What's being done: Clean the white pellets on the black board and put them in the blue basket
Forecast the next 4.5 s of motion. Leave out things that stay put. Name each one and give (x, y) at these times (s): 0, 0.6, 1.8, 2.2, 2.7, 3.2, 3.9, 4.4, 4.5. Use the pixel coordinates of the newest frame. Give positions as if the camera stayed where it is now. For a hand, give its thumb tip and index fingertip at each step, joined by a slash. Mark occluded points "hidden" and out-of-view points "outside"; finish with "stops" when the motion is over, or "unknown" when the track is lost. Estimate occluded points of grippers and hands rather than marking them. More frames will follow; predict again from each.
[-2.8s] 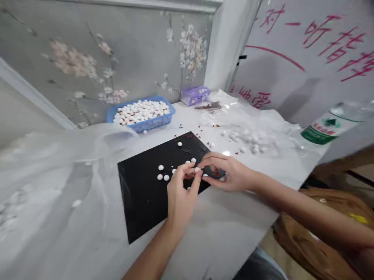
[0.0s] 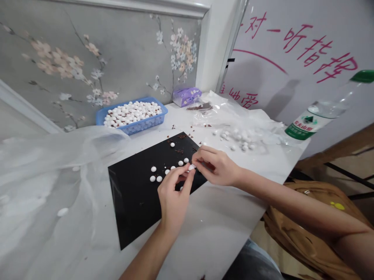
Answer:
white pellet: (192, 167) (187, 167) (188, 168) (188, 169) (194, 175) (191, 174) (185, 193) stops
white pellet: hidden hidden hidden hidden hidden hidden hidden (142, 143) (162, 143)
left hand: (192, 173)/(191, 169) (187, 173)/(186, 167) (189, 174)/(188, 169) (190, 174)/(188, 171) (196, 176)/(193, 179) (190, 178)/(191, 176) (115, 155)/(116, 146) (141, 142)/(139, 145) (160, 141)/(161, 143)
right hand: (197, 162)/(196, 165) (194, 164)/(191, 166) (194, 171)/(190, 168) (194, 173)/(189, 170) (210, 130)/(208, 133) (206, 126)/(205, 129) (192, 134)/(190, 133) (192, 134)/(189, 132) (190, 137)/(190, 137)

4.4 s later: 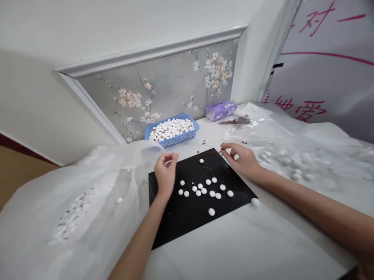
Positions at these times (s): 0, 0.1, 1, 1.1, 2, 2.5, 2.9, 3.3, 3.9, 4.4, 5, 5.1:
white pellet: (176, 155) (193, 158) (211, 171) (212, 171) (213, 171) (211, 171) (207, 166) (188, 166) (189, 162) (189, 159) stops
white pellet: hidden (190, 153) (190, 153) (190, 153) (190, 153) (190, 153) (190, 153) (190, 153) (202, 160) (213, 167) (219, 172) (217, 171)
left hand: (175, 155)/(174, 156) (191, 157)/(192, 158) (214, 172)/(210, 169) (215, 173)/(210, 170) (214, 172)/(214, 173) (215, 173)/(213, 174) (209, 166)/(208, 167) (189, 168)/(189, 166) (188, 152)/(191, 152) (207, 171)/(206, 170) (212, 176)/(213, 181) (211, 177)/(212, 182)
right hand: (223, 151)/(221, 148) (221, 154)/(221, 154) (219, 165)/(219, 168) (219, 165)/(219, 168) (217, 175)/(219, 171) (216, 175)/(221, 176) (216, 174)/(213, 166) (223, 147)/(219, 146) (225, 146)/(222, 147) (220, 164)/(218, 164) (218, 175)/(216, 176) (216, 178)/(215, 174)

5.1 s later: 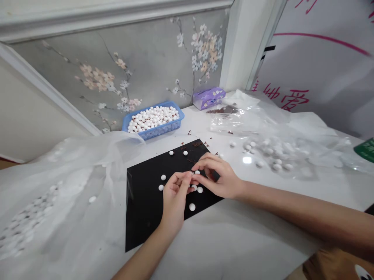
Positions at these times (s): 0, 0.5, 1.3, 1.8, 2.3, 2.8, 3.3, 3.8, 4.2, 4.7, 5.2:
white pellet: (236, 195) (236, 195) (236, 195) (236, 195) (225, 193) (215, 192) (204, 190) (216, 188) (216, 188) (216, 188) hidden
bunch of white pellets: (197, 187) (197, 187) (197, 187) (197, 187) (197, 187) (197, 187) (197, 187) (197, 187) (197, 187) (190, 185) (211, 190)
left hand: (191, 174)/(192, 179) (190, 174)/(191, 178) (193, 180)/(191, 177) (178, 207)/(171, 175) (179, 197)/(164, 163) (149, 174)/(153, 163) (176, 215)/(166, 186) (182, 158)/(175, 148) (192, 162)/(190, 151) (199, 186)/(194, 170) (221, 189)/(215, 182)
right hand: (196, 176)/(195, 171) (194, 178)/(192, 174) (224, 159)/(223, 155) (229, 202)/(218, 160) (224, 196)/(207, 185) (193, 210)/(185, 169) (195, 165)/(190, 158) (215, 150)/(210, 153) (213, 150)/(208, 154) (215, 153)/(210, 159) (219, 147)/(215, 152)

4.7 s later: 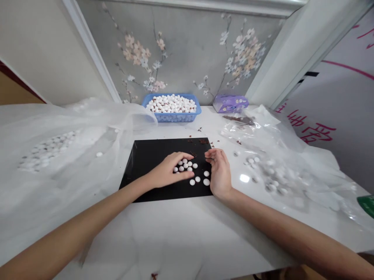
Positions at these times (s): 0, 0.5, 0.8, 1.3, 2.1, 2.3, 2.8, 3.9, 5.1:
bunch of white pellets: (186, 166) (202, 180) (190, 172) (186, 175) (172, 159) (169, 145) (163, 88) hidden hidden
left hand: (193, 174)/(192, 160) (211, 185)/(207, 177) (196, 173)/(192, 171) (191, 173)/(185, 170) (177, 158)/(172, 161) (175, 143)/(170, 145) (170, 90)/(165, 90) (189, 148)/(190, 146) (134, 103)/(131, 102)
right hand: (217, 151)/(210, 155) (223, 148)/(217, 151) (218, 148)/(214, 153) (214, 149)/(210, 155) (211, 149)/(207, 156) stops

